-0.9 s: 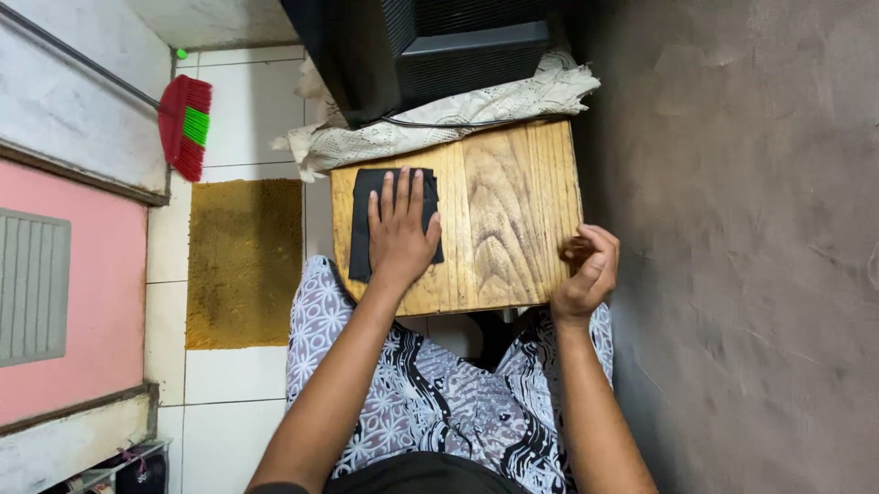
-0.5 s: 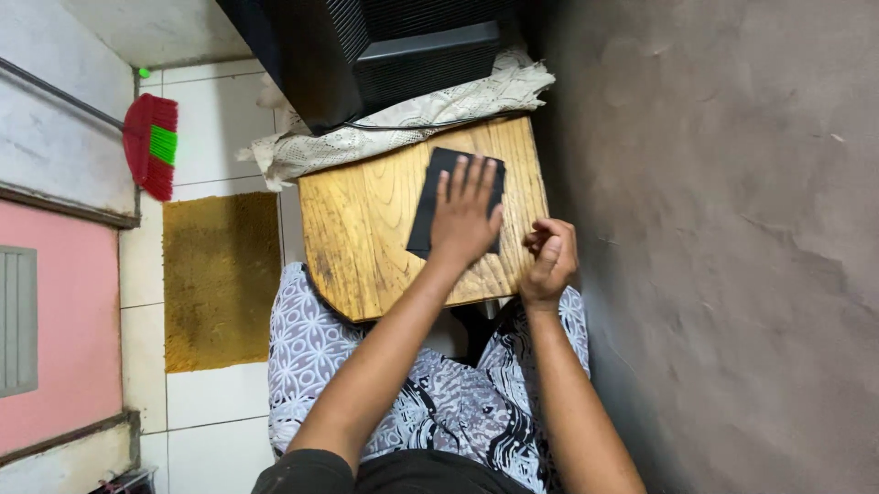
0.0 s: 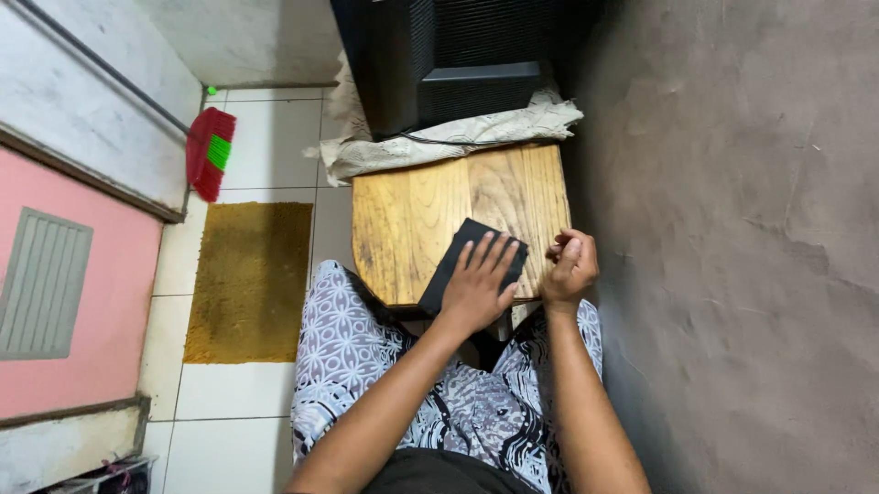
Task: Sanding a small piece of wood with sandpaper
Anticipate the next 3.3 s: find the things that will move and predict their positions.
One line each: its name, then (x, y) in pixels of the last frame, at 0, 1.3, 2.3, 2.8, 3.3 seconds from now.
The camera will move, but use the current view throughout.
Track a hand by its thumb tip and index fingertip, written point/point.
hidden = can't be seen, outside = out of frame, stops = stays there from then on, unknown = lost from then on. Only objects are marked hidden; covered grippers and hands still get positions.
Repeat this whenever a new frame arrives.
black sandpaper sheet: (472, 270) (467, 233) (391, 254) (399, 227) (452, 244)
left hand: (515, 288)/(516, 244) (508, 242)/(503, 199) (430, 255)/(420, 214) (437, 226)/(425, 187) (501, 246)/(485, 209)
right hand: (576, 239)/(561, 233) (567, 235)/(548, 218) (578, 234)/(553, 223) stops

